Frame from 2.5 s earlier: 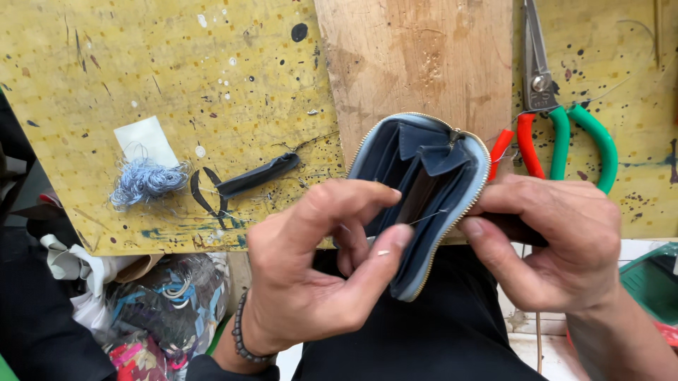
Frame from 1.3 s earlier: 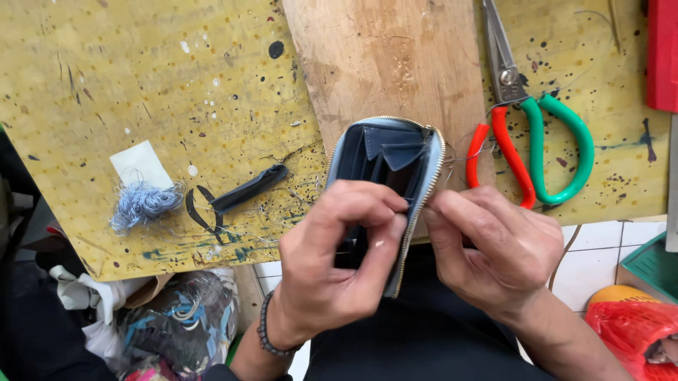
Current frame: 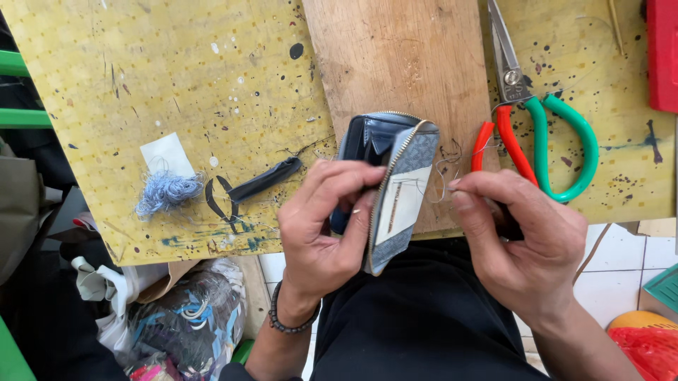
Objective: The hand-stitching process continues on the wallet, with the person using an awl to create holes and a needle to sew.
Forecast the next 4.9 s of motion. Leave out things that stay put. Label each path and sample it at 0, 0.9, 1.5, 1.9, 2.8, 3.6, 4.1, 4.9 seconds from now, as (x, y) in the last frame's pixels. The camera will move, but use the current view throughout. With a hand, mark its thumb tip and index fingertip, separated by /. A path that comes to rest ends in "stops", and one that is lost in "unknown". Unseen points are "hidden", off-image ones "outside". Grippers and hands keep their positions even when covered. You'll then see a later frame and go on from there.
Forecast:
blue-grey zip wallet with white band: (390, 190) (393, 180) (394, 191) (394, 190) (323, 168) (389, 184) (385, 183) (404, 184)
awl with brown wooden handle: (504, 220) (471, 223) hidden hidden hidden (470, 199) (457, 184) (455, 193)
sewing needle with pale blue thread: (445, 188) (415, 206) (457, 155) (442, 228) (406, 182) (421, 173) (399, 157) (399, 172)
left hand: (369, 194)/(378, 178) (384, 188)/(390, 179) (373, 204)/(392, 178) (375, 207)/(375, 182) (337, 191)/(324, 206) (350, 185)/(354, 199) (297, 177)/(311, 189) (380, 177)/(380, 171)
right hand: (457, 198)/(458, 197) (437, 236)/(437, 233) (427, 235)/(419, 193) (552, 314)/(529, 299) outside (426, 180)/(436, 181) (411, 164)/(413, 165) (410, 183)/(404, 187)

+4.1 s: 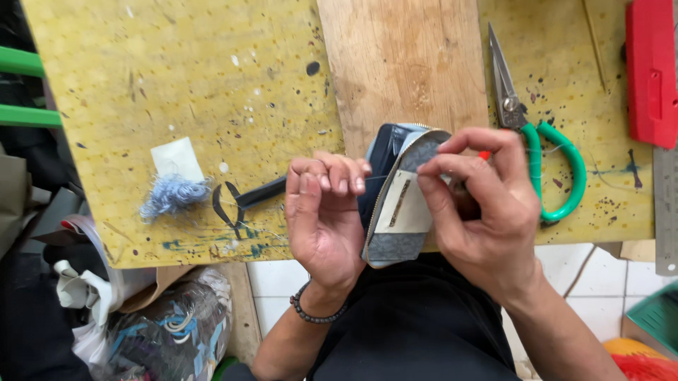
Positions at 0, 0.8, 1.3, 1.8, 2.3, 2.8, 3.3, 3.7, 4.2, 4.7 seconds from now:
blue-grey zip wallet with white band: (400, 195) (414, 198) (393, 185) (397, 179) (398, 175) (396, 168) (389, 160) (392, 177) (399, 174) (395, 171)
awl with brown wooden handle: (464, 199) (461, 208) (454, 188) (453, 210) (463, 209) (474, 213) (477, 199) (479, 195) (487, 188) (467, 212)
sewing needle with pale blue thread: (413, 173) (411, 187) (410, 165) (396, 180) (401, 182) (409, 182) (417, 183) (407, 180) (410, 180) (401, 177)
left hand: (321, 185)/(333, 196) (393, 190)/(393, 185) (385, 200)/(379, 178) (383, 198)/(379, 177) (388, 199)/(383, 179) (400, 199)/(396, 175) (408, 200)/(411, 174) (394, 204)/(383, 186) (382, 202)/(389, 193) (396, 201)/(392, 193)
right hand: (422, 180)/(424, 180) (420, 197)/(414, 201) (424, 185)/(418, 176) (415, 205)/(410, 188) (422, 202)/(414, 189) (427, 201)/(421, 189) (438, 191)/(437, 192) (432, 190)/(439, 197) (446, 190)/(442, 195) (436, 185)/(437, 193)

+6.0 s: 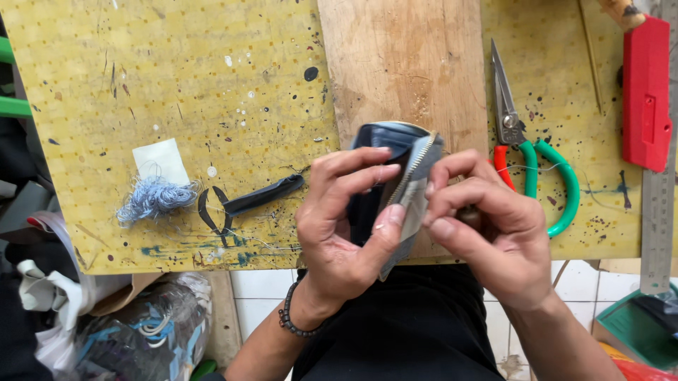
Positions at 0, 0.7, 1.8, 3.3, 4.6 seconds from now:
blue-grey zip wallet with white band: (394, 190) (385, 199) (391, 197) (391, 191) (373, 194)
awl with brown wooden handle: (469, 217) hidden hidden (420, 225) (435, 219)
sewing needle with pale blue thread: (426, 196) (417, 208) (531, 128) (375, 196) (391, 208)
left hand: (397, 215)/(393, 180) (371, 204)/(370, 198) (322, 186)/(329, 209) (353, 197)/(350, 183) (393, 235)/(374, 200)
right hand: (434, 226)/(431, 223) (431, 205)/(406, 169) (657, 203)/(631, 228) (391, 210)/(390, 203) (404, 223)/(408, 213)

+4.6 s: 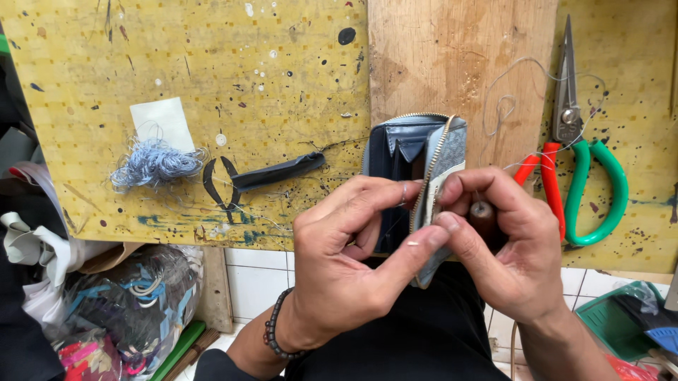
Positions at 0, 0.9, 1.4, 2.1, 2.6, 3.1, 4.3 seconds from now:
blue-grey zip wallet with white band: (415, 185) (422, 182) (430, 177) (440, 193) (446, 185) (445, 185) (428, 191)
awl with brown wooden handle: (482, 219) (489, 244) (511, 263) (535, 234) (539, 225) (519, 245) hidden
sewing needle with pale blue thread: (435, 203) (423, 200) (438, 210) (449, 210) (471, 208) (450, 198) (447, 193)
left hand: (441, 236)/(423, 195) (418, 214)/(409, 186) (429, 220)/(430, 196) (426, 236)/(432, 198) (440, 231)/(459, 213) (439, 229)/(442, 216) (411, 216)/(399, 193)
right hand: (445, 220)/(449, 209) (444, 228)/(441, 210) (465, 231)/(455, 223) (482, 224)/(488, 226) (496, 223)/(489, 219) (483, 213)/(489, 211) (445, 204)/(464, 195)

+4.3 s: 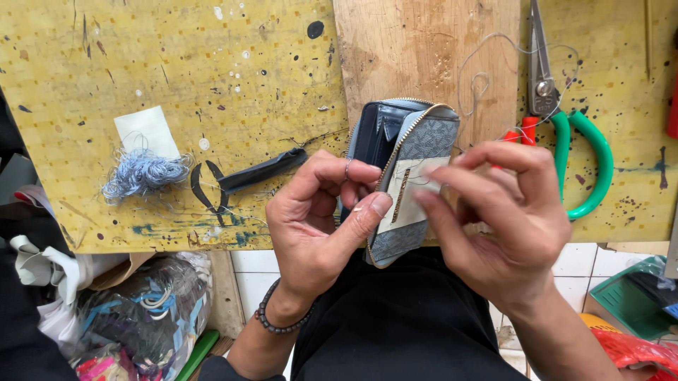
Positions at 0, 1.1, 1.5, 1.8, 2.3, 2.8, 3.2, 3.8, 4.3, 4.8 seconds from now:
blue-grey zip wallet with white band: (403, 178) (421, 190) (413, 197) (412, 195) (410, 193) (409, 192) (408, 191) (408, 188) (401, 190) (402, 190)
awl with brown wooden handle: hidden (502, 245) (493, 237) (487, 232) (477, 223) (472, 224) (469, 218) (465, 214) (468, 217) (467, 242)
sewing needle with pale blue thread: (422, 178) (426, 209) (488, 175) (567, 128) (423, 201) (401, 198) (400, 198) (416, 204) (414, 205) (403, 202)
left hand: (385, 203)/(372, 181) (409, 225)/(398, 224) (386, 218)/(373, 228) (380, 218)/(352, 241) (298, 181)/(320, 201) (378, 204)/(375, 197) (369, 208)/(375, 197) (401, 224)/(397, 206) (402, 231)/(392, 215) (400, 226)/(385, 202)
right hand: (421, 189)/(437, 178) (462, 253)/(441, 229) (565, 219)/(600, 208) (643, 141)/(647, 92) (434, 210)/(444, 211) (416, 214)/(417, 209) (410, 208)/(411, 205) (411, 221)/(429, 220) (424, 227)/(429, 215) (425, 230)/(421, 212)

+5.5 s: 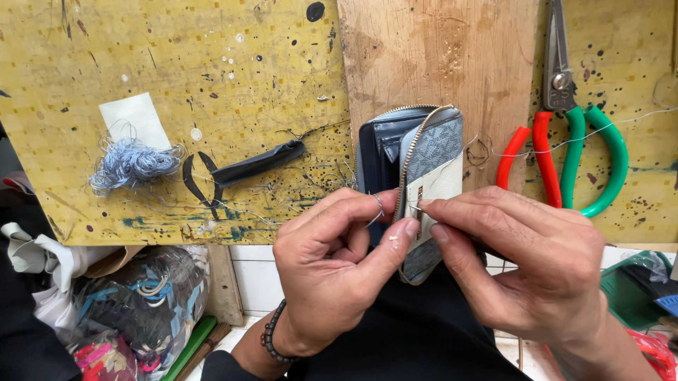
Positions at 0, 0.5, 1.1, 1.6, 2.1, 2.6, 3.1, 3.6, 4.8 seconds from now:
blue-grey zip wallet with white band: (413, 182) (423, 170) (412, 166) (437, 158) (423, 159) (401, 172) (394, 177) (370, 182) (362, 187)
awl with brown wooden handle: hidden hidden (520, 196) (539, 196) (519, 214) (499, 224) (481, 232) (451, 239) hidden
sewing needle with pale blue thread: (417, 207) (438, 210) (433, 189) (436, 190) (450, 180) (451, 180) (426, 205) (394, 217) hidden
left hand: (415, 226)/(399, 211) (433, 223)/(430, 212) (384, 214)/(359, 236) (424, 230)/(435, 219) (423, 204)/(436, 187) (400, 192)/(403, 133) (376, 188)/(347, 211) (352, 189)/(353, 180) (325, 184)/(317, 159)
right hand: (435, 226)/(428, 217) (469, 213)/(452, 223) (472, 184)/(471, 187) (496, 181)/(493, 186) (479, 178)/(473, 181) (479, 187)/(473, 186) (431, 226)/(439, 221) (404, 222)/(404, 223) (617, 191)/(672, 139)

